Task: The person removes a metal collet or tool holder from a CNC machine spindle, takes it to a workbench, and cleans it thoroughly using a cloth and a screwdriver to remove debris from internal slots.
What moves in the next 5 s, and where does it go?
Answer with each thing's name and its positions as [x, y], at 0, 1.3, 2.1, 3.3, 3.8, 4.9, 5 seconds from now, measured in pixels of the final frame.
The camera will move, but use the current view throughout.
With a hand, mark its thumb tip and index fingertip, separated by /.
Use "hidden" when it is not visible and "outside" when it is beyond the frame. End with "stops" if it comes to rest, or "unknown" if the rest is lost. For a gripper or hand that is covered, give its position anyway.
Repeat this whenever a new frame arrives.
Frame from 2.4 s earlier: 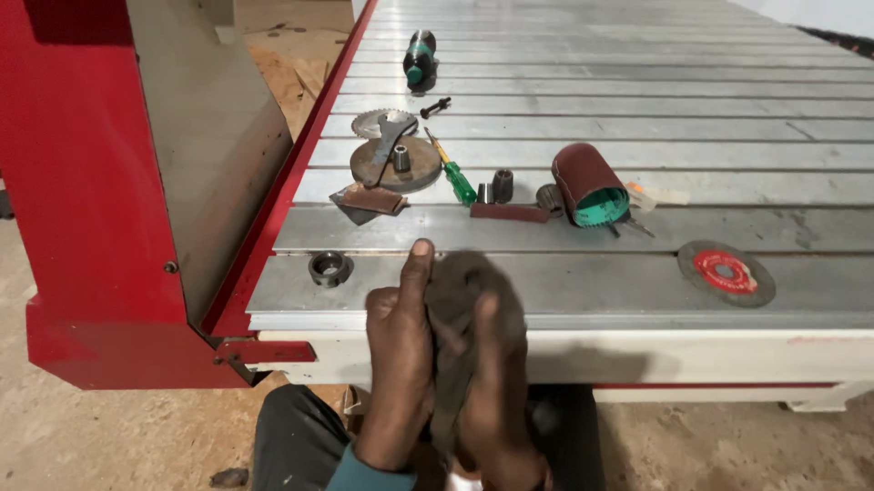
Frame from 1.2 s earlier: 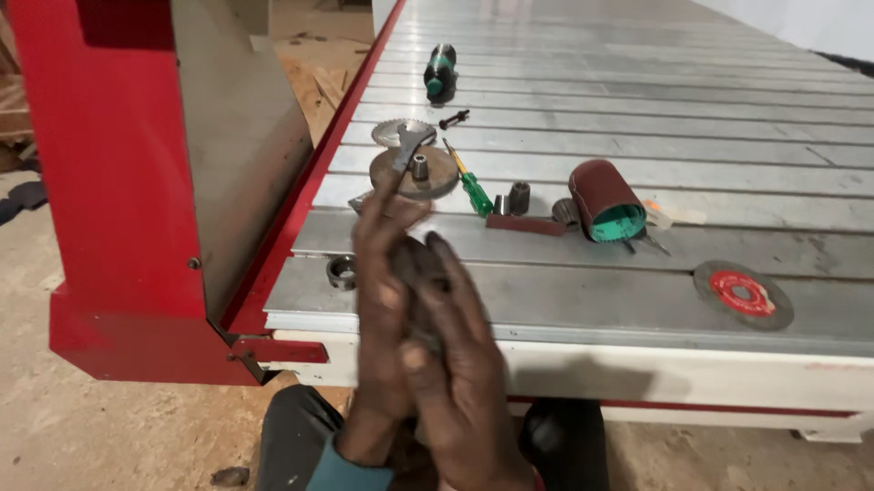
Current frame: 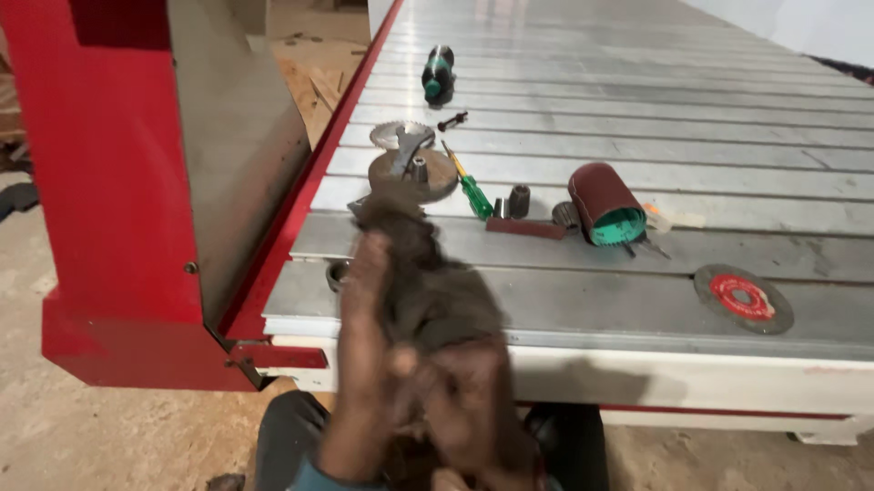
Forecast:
dark cloth rag: [426, 284] [488, 282] [456, 200] [666, 237] [710, 211] [759, 215] [759, 215]
round metal collet nut: [336, 276] [336, 276] [336, 276] [336, 276] [336, 276] [372, 290] [378, 287]
left hand: [371, 242]/[396, 225] [474, 296]/[460, 188] [423, 227]/[439, 209] [510, 295]/[508, 275] [480, 276]/[476, 253] [399, 316]/[384, 270] [400, 313]/[390, 266]
right hand: [411, 354]/[407, 410] [479, 293]/[484, 249] [532, 338]/[431, 348] [744, 130]/[724, 140] [721, 165]/[746, 140] [480, 234]/[496, 198] [483, 230]/[487, 210]

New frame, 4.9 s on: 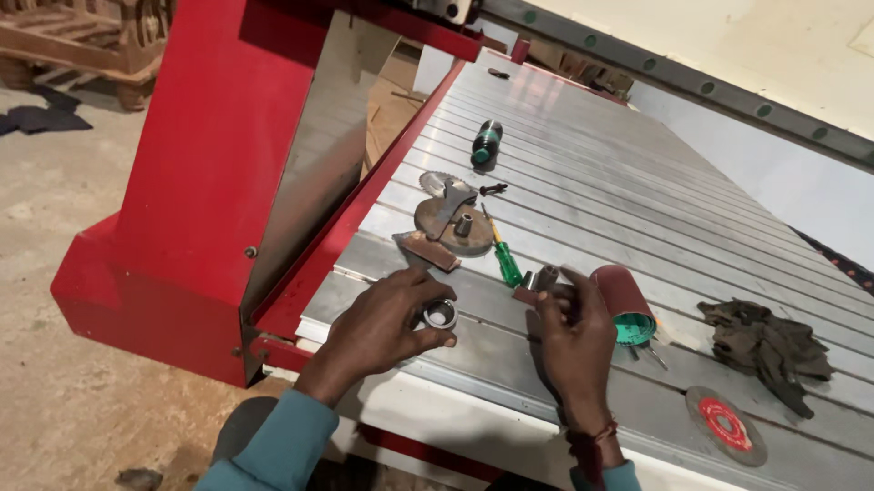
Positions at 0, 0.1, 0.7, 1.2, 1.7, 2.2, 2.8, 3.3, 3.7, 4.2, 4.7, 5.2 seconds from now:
round metal collet nut: [438, 314] [445, 312] [443, 303] [441, 301] [444, 288] [447, 274] [444, 292] [452, 316] [455, 329] [468, 331] stops
green-handled screwdriver: [501, 251] [501, 251] [516, 248] [519, 272] [508, 289] [504, 300] stops
maroon sandpaper strip: [529, 297] [529, 297] hidden hidden hidden [560, 299] [560, 302] [548, 295] [567, 296] hidden hidden hidden
left hand: [454, 345]/[449, 298] [456, 343]/[456, 296] [452, 332]/[458, 286] [449, 327]/[453, 284] [451, 311]/[459, 262] [441, 294]/[455, 254] [443, 316]/[446, 269] [458, 346]/[465, 297] [461, 359]/[467, 313] [467, 358]/[472, 320] [484, 358]/[471, 318] [481, 355]/[467, 331]
right hand: [543, 291]/[567, 263] [546, 288]/[554, 272] [514, 263]/[535, 259] [548, 298]/[555, 280] [531, 310]/[539, 297] [575, 299]/[574, 286] [603, 292]/[605, 284] [564, 307]/[569, 304] [570, 302]/[562, 291] [489, 338]/[486, 319] [489, 335]/[489, 321] [480, 328]/[488, 316]

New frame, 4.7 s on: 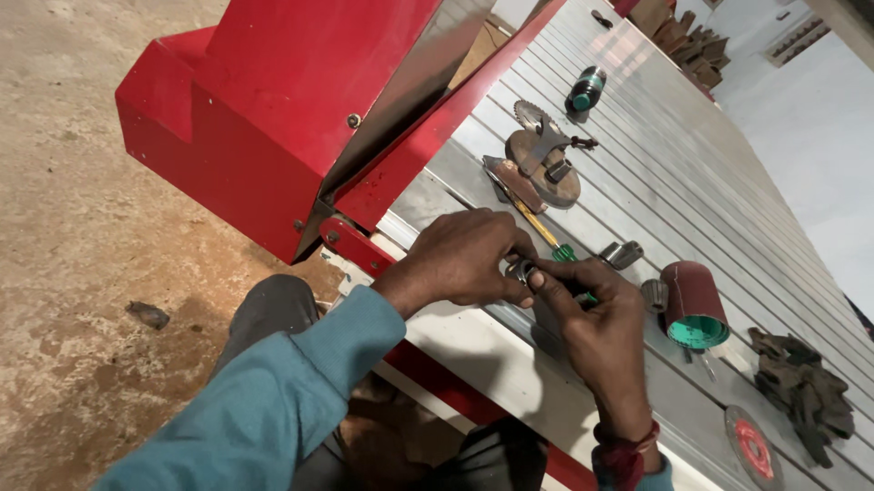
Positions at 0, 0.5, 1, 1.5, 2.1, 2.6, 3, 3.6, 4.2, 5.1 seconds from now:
round metal collet nut: [522, 273] [526, 275] [532, 277] [542, 286] [541, 283] [538, 280] [539, 278] [527, 265] [519, 270] [516, 277]
left hand: [528, 303]/[522, 259] [525, 299]/[515, 270] [524, 310]/[529, 262] [525, 311]/[546, 272] [528, 313]/[542, 274] [530, 308]/[542, 275] [525, 310]/[537, 274] [527, 312]/[543, 279] [518, 310]/[538, 279] [500, 304]/[522, 269]
right hand: [540, 282]/[542, 267] [534, 271]/[542, 262] [554, 281]/[556, 272] [558, 314]/[565, 297] [560, 311]/[564, 296] [557, 303]/[563, 289] [555, 296]/[559, 283] [547, 294]/[554, 277] [541, 295]/[543, 280] [541, 299]/[541, 285]

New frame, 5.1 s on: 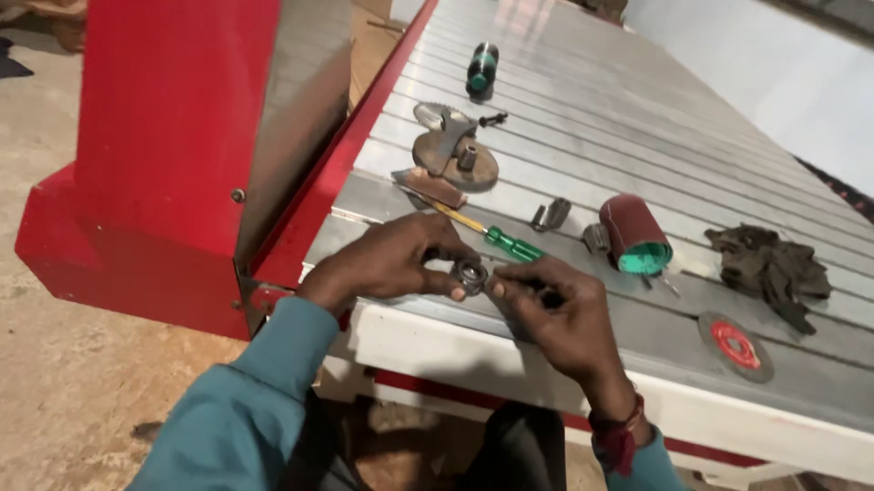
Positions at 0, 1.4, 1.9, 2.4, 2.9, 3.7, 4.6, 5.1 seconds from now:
round metal collet nut: [470, 276] [492, 270] [494, 262] [488, 260] [486, 259] [470, 246] [486, 271] [486, 271]
green-handled screwdriver: [492, 235] [492, 235] [492, 235] [492, 235] [492, 235] [492, 235] [457, 218] [580, 252]
maroon sandpaper strip: hidden [514, 294] [503, 271] [497, 272] [497, 276] hidden hidden [495, 200]
worn brown sandpaper piece: [433, 188] [433, 188] [433, 188] [433, 188] [433, 188] [433, 188] [443, 201] [458, 190]
dark grey sandpaper piece: hidden [434, 194] [434, 194] [434, 194] [434, 194] [434, 194] [428, 213] [433, 198]
left hand: [462, 306]/[474, 266] [468, 295]/[481, 256] [473, 292]/[475, 255] [464, 292]/[474, 257] [462, 285]/[473, 254] [465, 273]/[465, 238] [418, 189]/[404, 174] [422, 197]/[400, 181]
right hand: [495, 289]/[493, 276] [482, 278]/[489, 267] [486, 274]/[489, 262] [478, 267]/[483, 254] [479, 270]/[483, 259] [704, 240]/[688, 237] [462, 227]/[474, 216] [482, 213]/[489, 191]

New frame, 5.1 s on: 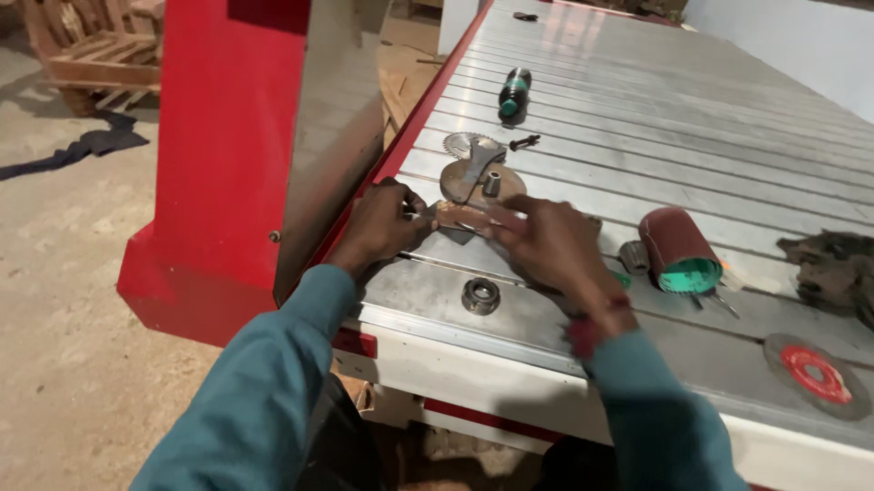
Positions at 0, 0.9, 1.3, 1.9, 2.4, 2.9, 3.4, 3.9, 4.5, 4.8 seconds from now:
round metal collet nut: [479, 295] [479, 295] [472, 298] [464, 295] stops
maroon sandpaper strip: [503, 222] [521, 277] [531, 306] [511, 301] [512, 303] [517, 309] [516, 306] stops
dark grey sandpaper piece: [447, 225] [435, 241] [415, 234] stops
left hand: [435, 225]/[414, 212] [418, 221]/[396, 189] [486, 336]/[483, 270] [485, 323]/[488, 283] [484, 323]/[488, 285] [482, 323]/[487, 284] [480, 320]/[490, 278] [483, 320]/[498, 286] [471, 314]/[490, 275] [476, 316]/[496, 278]
right hand: [490, 238]/[497, 213] [522, 212]/[524, 214] [513, 301]/[507, 290] [490, 303]/[486, 282] [484, 305]/[481, 287] [485, 304]/[483, 284] [488, 306]/[483, 287] [486, 311]/[484, 292] [489, 308]/[488, 289] [484, 307]/[481, 287]

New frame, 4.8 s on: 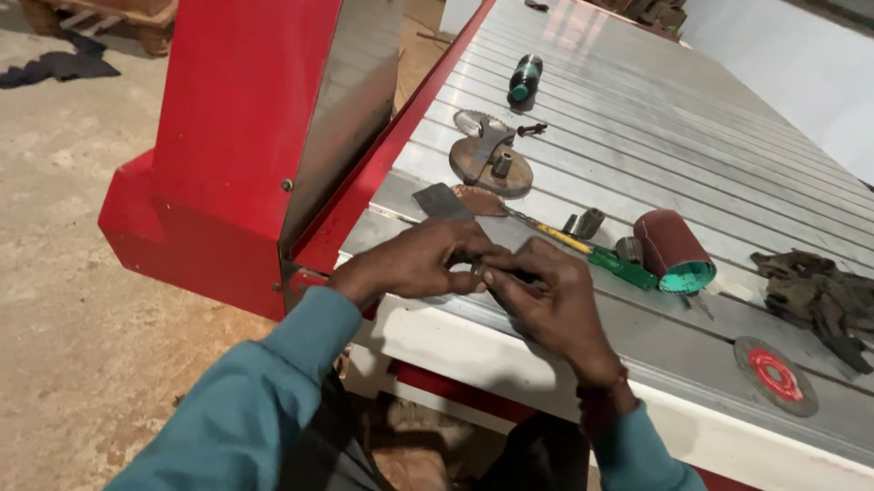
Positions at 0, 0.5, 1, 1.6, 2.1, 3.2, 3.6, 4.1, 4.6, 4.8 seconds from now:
left hand: [483, 292]/[506, 258] [483, 296]/[501, 267] [488, 291]/[496, 252] [489, 296]/[490, 255] [488, 294]/[489, 253] [486, 293]/[488, 253] [485, 298]/[488, 258] [480, 284]/[480, 252] [487, 289]/[481, 263] [487, 289]/[477, 260]

